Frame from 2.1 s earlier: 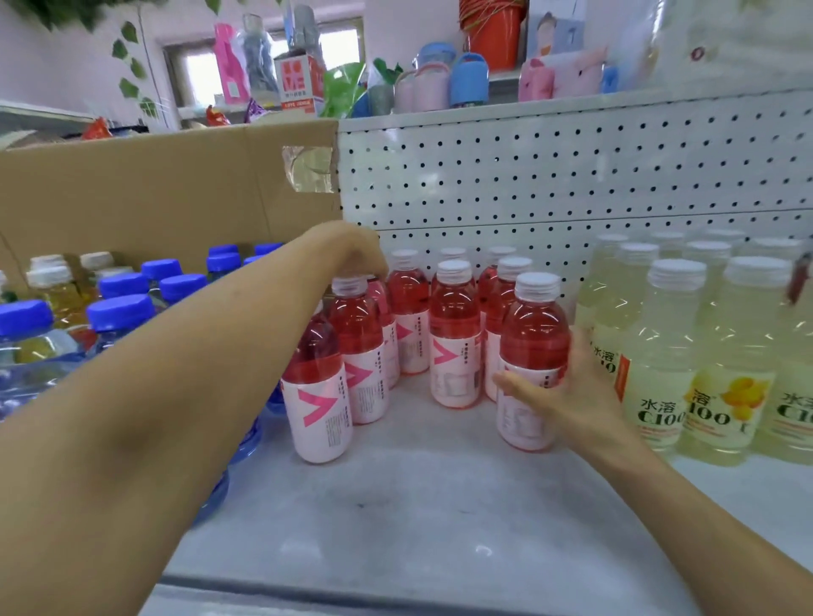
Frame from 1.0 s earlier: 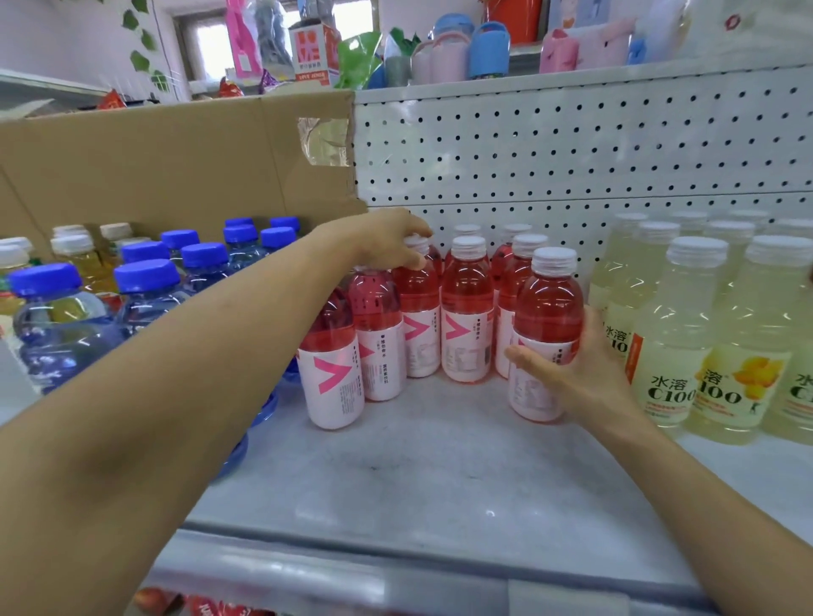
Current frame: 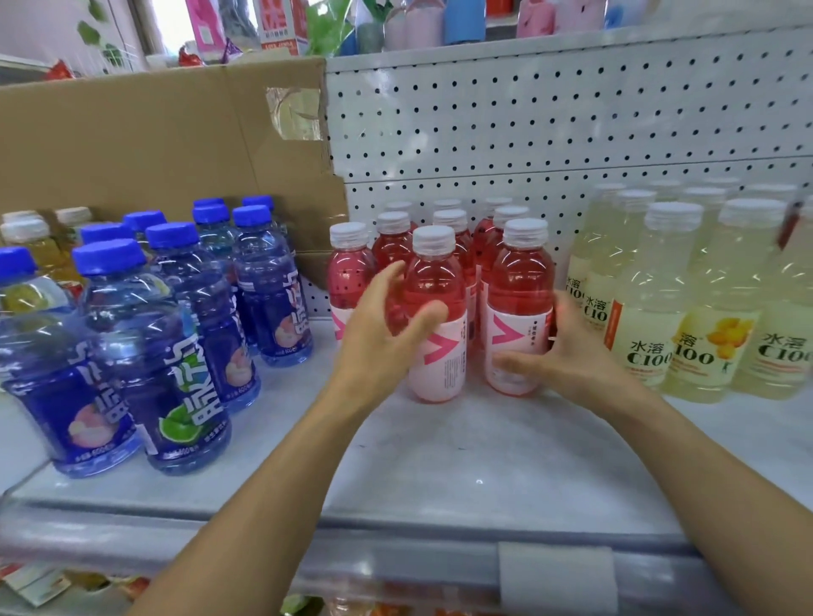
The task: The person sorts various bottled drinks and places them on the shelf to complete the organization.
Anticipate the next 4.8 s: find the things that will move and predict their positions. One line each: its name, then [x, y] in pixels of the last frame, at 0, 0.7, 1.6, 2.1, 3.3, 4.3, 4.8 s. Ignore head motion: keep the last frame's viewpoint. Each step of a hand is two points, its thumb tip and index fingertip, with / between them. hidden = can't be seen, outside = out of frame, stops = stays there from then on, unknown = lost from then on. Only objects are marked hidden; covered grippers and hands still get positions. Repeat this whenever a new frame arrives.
pink drink bottle: [351, 282] [366, 311] [376, 312] [344, 326] hidden hidden hidden
blue peach drink bottle: [53, 368] [53, 368] [53, 368] [53, 368] outside outside outside
blue lime drink bottle: [152, 359] [152, 359] [152, 359] [152, 359] [283, 346] [208, 337] [208, 337]
blue peach drink bottle: [207, 318] [207, 318] [207, 318] [207, 318] [207, 318] [49, 326] outside
blue peach drink bottle: [271, 287] [271, 287] [271, 287] [271, 287] [271, 287] [275, 317] [251, 300]
left hand: [449, 302]/[410, 261] [395, 361]/[366, 302] [410, 373]/[364, 308] [211, 450]/[139, 378] outside [92, 269]/[63, 221] [109, 226]/[92, 172]
right hand: [492, 364]/[522, 299] [487, 362]/[508, 307] [488, 348]/[523, 295] [303, 383]/[325, 309] [256, 366]/[332, 320] [267, 259]/[289, 226] [226, 232]/[255, 198]

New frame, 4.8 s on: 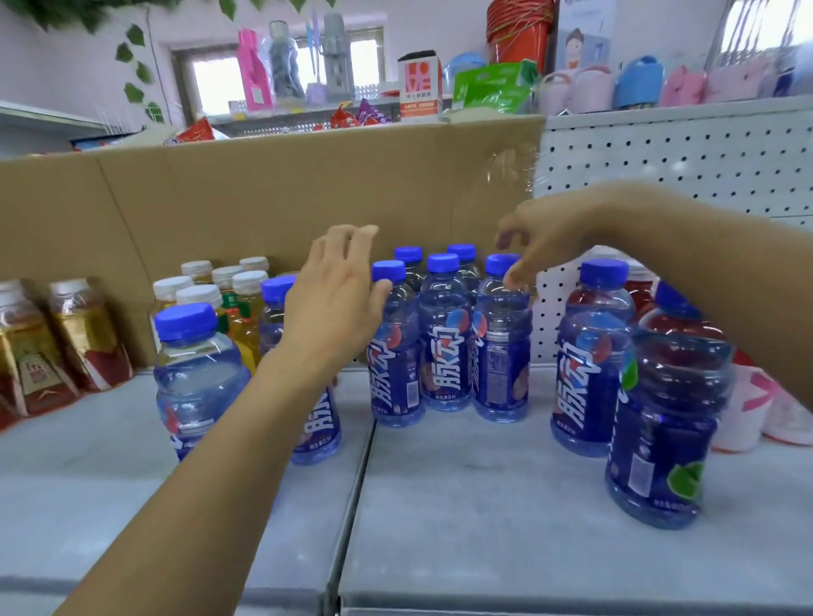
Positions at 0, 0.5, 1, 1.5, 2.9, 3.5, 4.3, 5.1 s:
blue peach drink bottle: [301, 375] [301, 375] [301, 375] [301, 375] [301, 375] [308, 376] [366, 333] [371, 327]
blue peach drink bottle: [394, 345] [392, 340] [367, 320] [369, 314] [352, 313] [352, 313] [352, 313] hidden
blue peach drink bottle: [502, 339] [506, 334] [524, 331] [522, 331] [482, 331] stops
blue peach drink bottle: [445, 333] [445, 333] [445, 333] [445, 333] [425, 333] [414, 339] stops
left hand: [383, 277]/[367, 223] [390, 280]/[376, 275] [370, 277]/[358, 271] [373, 266]/[361, 270] [439, 359]/[402, 293] [333, 347]/[316, 282] [388, 373]/[349, 328] [367, 453]/[349, 391]
right hand: [502, 281]/[503, 247] [504, 279]/[488, 274] [527, 276]/[517, 273] [525, 280]/[513, 275] [458, 320]/[493, 288] [428, 321]/[452, 263] [464, 360]/[498, 317] [443, 411]/[453, 360]

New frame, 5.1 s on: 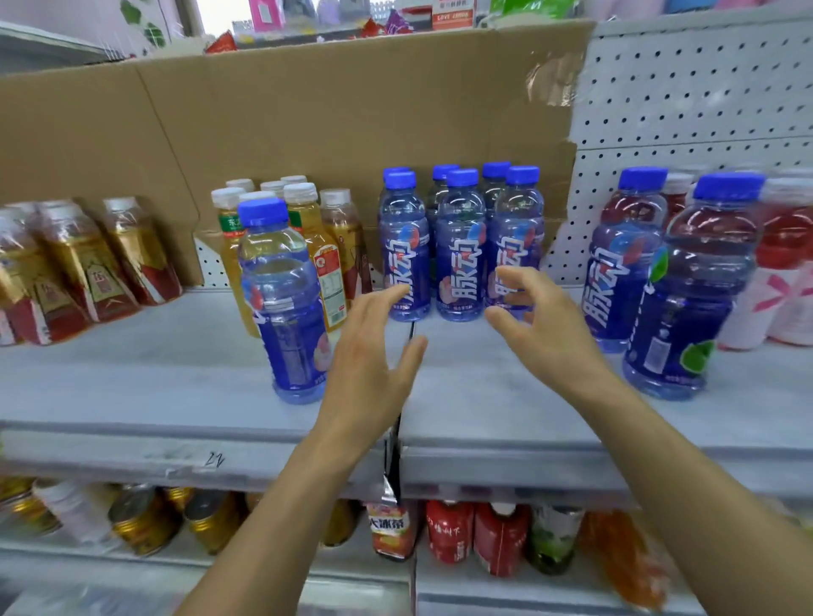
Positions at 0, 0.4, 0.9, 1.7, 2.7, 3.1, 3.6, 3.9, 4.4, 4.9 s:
blue peach drink bottle: [286, 302] [286, 302] [385, 296] [393, 270] stops
blue lime drink bottle: [694, 290] [694, 290] [598, 300] [490, 275] [473, 265] stops
blue peach drink bottle: [622, 260] [622, 260] [622, 260] [622, 260] [558, 261] [535, 266] [535, 266] [538, 265] stops
yellow tea bottle with green collar: [315, 258] [315, 258] [315, 258] [315, 258] [315, 258] [315, 258] [315, 258] [315, 258] [315, 258] [299, 228]
left hand: [421, 334]/[404, 283] [325, 343]/[233, 298] [410, 366]/[386, 303] [419, 322]/[377, 270] [415, 318]/[372, 266] [413, 319]/[373, 265] [413, 320]/[377, 267] [415, 323]/[378, 268] [304, 324]/[256, 260] [243, 301]/[235, 230]
right hand: [485, 305]/[494, 262] [618, 317]/[699, 274] [581, 350]/[597, 303] [463, 336]/[498, 293] [537, 293]/[569, 272] [530, 299]/[547, 268] [516, 324]/[537, 290] [517, 317]/[542, 280] [367, 263]/[385, 201] [224, 299]/[318, 239]

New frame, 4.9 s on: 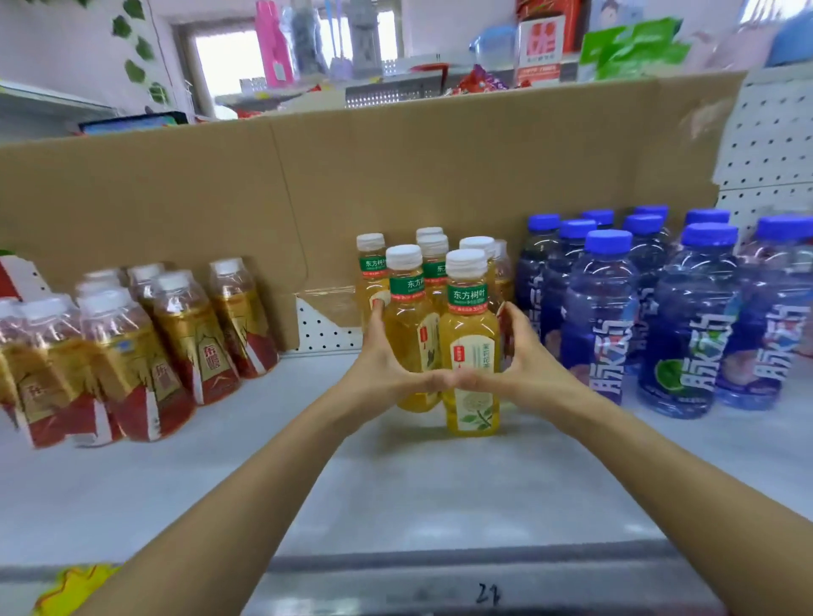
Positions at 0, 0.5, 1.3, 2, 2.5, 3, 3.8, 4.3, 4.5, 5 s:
yellow tea bottle with green collar: [470, 345] [423, 355] [421, 354] [422, 358] [435, 352] [513, 352] stops
yellow tea bottle with green collar: [412, 330] [367, 329] [369, 328] [367, 349] [344, 346] [305, 333] [296, 332] stops
yellow tea bottle with green collar: [484, 286] [416, 276] [416, 301] [416, 301] [416, 301] [416, 301] [456, 327] [461, 328] [465, 327] [470, 327]
yellow tea bottle with green collar: [434, 279] [393, 277] [389, 283] [385, 289] [385, 289] [385, 289] [403, 313] [371, 329] [353, 332] [354, 333]
yellow tea bottle with green collar: [431, 254] [427, 279] [427, 279] [427, 279] [427, 279] [427, 279] [427, 279] [427, 279] [427, 279] [429, 295]
gold and red energy drink bottle: [503, 279] [503, 279] [494, 329] [253, 406] [152, 357] stops
left hand: [467, 378]/[395, 291] [447, 368]/[349, 296] [434, 358]/[350, 306] [298, 381]/[190, 323] [403, 348]/[340, 271] [344, 324]/[296, 281] [411, 249]/[410, 235] [368, 266]/[384, 244] [351, 268]/[366, 247] [381, 245]/[373, 232]
right hand: [445, 377]/[492, 296] [412, 368]/[432, 311] [474, 269]/[483, 241] [435, 282]/[462, 246] [400, 345]/[432, 293] [382, 255]/[392, 191] [440, 270]/[438, 241] [442, 272]/[437, 244] [444, 271]/[447, 254] [419, 244]/[421, 231]

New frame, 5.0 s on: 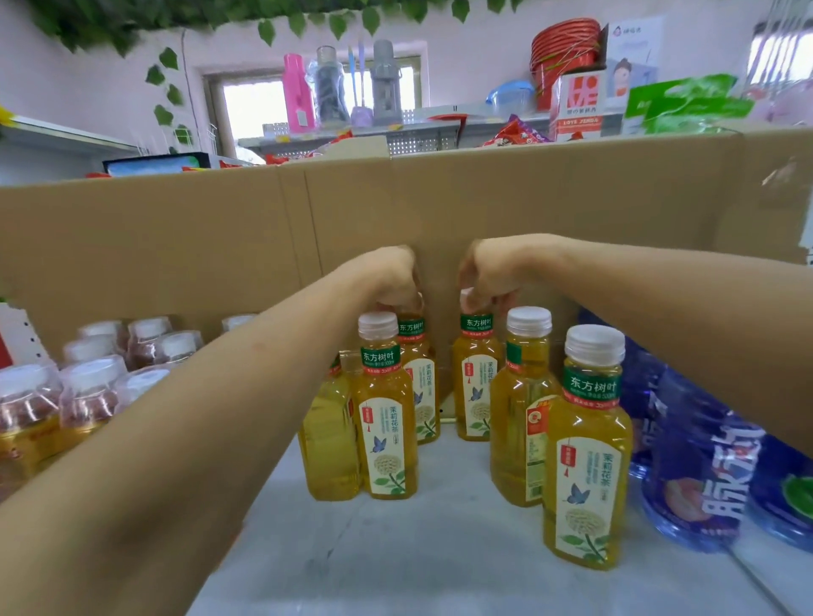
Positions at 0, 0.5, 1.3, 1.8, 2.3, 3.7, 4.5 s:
yellow tea bottle with green collar: [588, 448] [588, 448] [588, 448] [588, 448] [588, 448] [570, 431] [508, 425]
yellow tea bottle with green collar: [330, 425] [330, 425] [330, 425] [330, 425] [330, 425] [325, 408] [413, 434]
yellow tea bottle with green collar: [526, 409] [526, 409] [479, 403] [485, 411] [479, 423] [467, 403] [467, 403]
yellow tea bottle with green collar: [385, 408] [385, 408] [402, 403] [405, 404] [405, 398] [400, 388] [400, 388]
yellow tea bottle with green collar: [415, 372] [417, 371] [415, 348] stops
yellow tea bottle with green collar: [478, 368] [461, 369] [447, 371] stops
left hand: [420, 307]/[410, 290] [423, 298]/[418, 284] [416, 349]/[427, 303] [421, 348]/[427, 297] [436, 405]/[369, 329] [349, 449]/[306, 402] [437, 501]/[399, 427]
right hand: [466, 307]/[464, 290] [447, 299]/[449, 285] [477, 343]/[449, 331] [437, 323]/[492, 315] [423, 335]/[468, 327] [523, 472]/[586, 403] [474, 521]/[509, 442]

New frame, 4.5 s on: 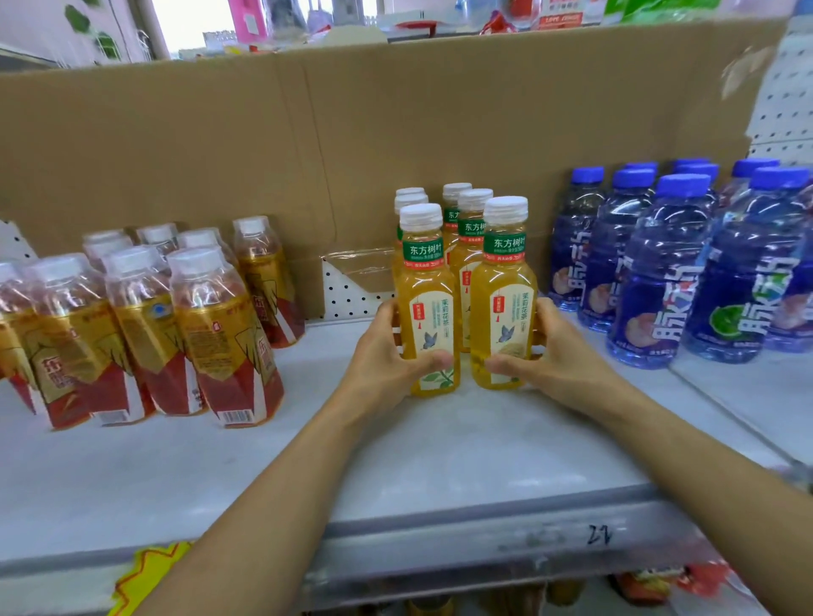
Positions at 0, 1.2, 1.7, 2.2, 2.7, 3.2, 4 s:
gold and red energy drink bottle: [226, 339] [170, 340] [242, 317] stops
gold and red energy drink bottle: [28, 349] hidden outside outside outside stops
gold and red energy drink bottle: [89, 340] [89, 340] [89, 340] [89, 340] [94, 344] outside [2, 387]
gold and red energy drink bottle: [155, 331] [155, 331] [155, 331] [142, 334] [228, 332] stops
gold and red energy drink bottle: [213, 267] [213, 267] [213, 267] [213, 267] [213, 267] [209, 310] [246, 309]
gold and red energy drink bottle: hidden [80, 283] [80, 283] [80, 283] [80, 283] [80, 283] [88, 326]
left hand: [452, 348]/[414, 298] [67, 314]/[4, 255] [26, 266]/[37, 235] [9, 281]/outside [69, 258]/[70, 230] outside [67, 275]/[83, 264]
right hand: [483, 358]/[506, 303] [152, 336]/[224, 236] [246, 299]/[295, 239] [92, 301]/[116, 235] [190, 294]/[217, 245] [158, 276]/[190, 247] [229, 276]/[252, 252]

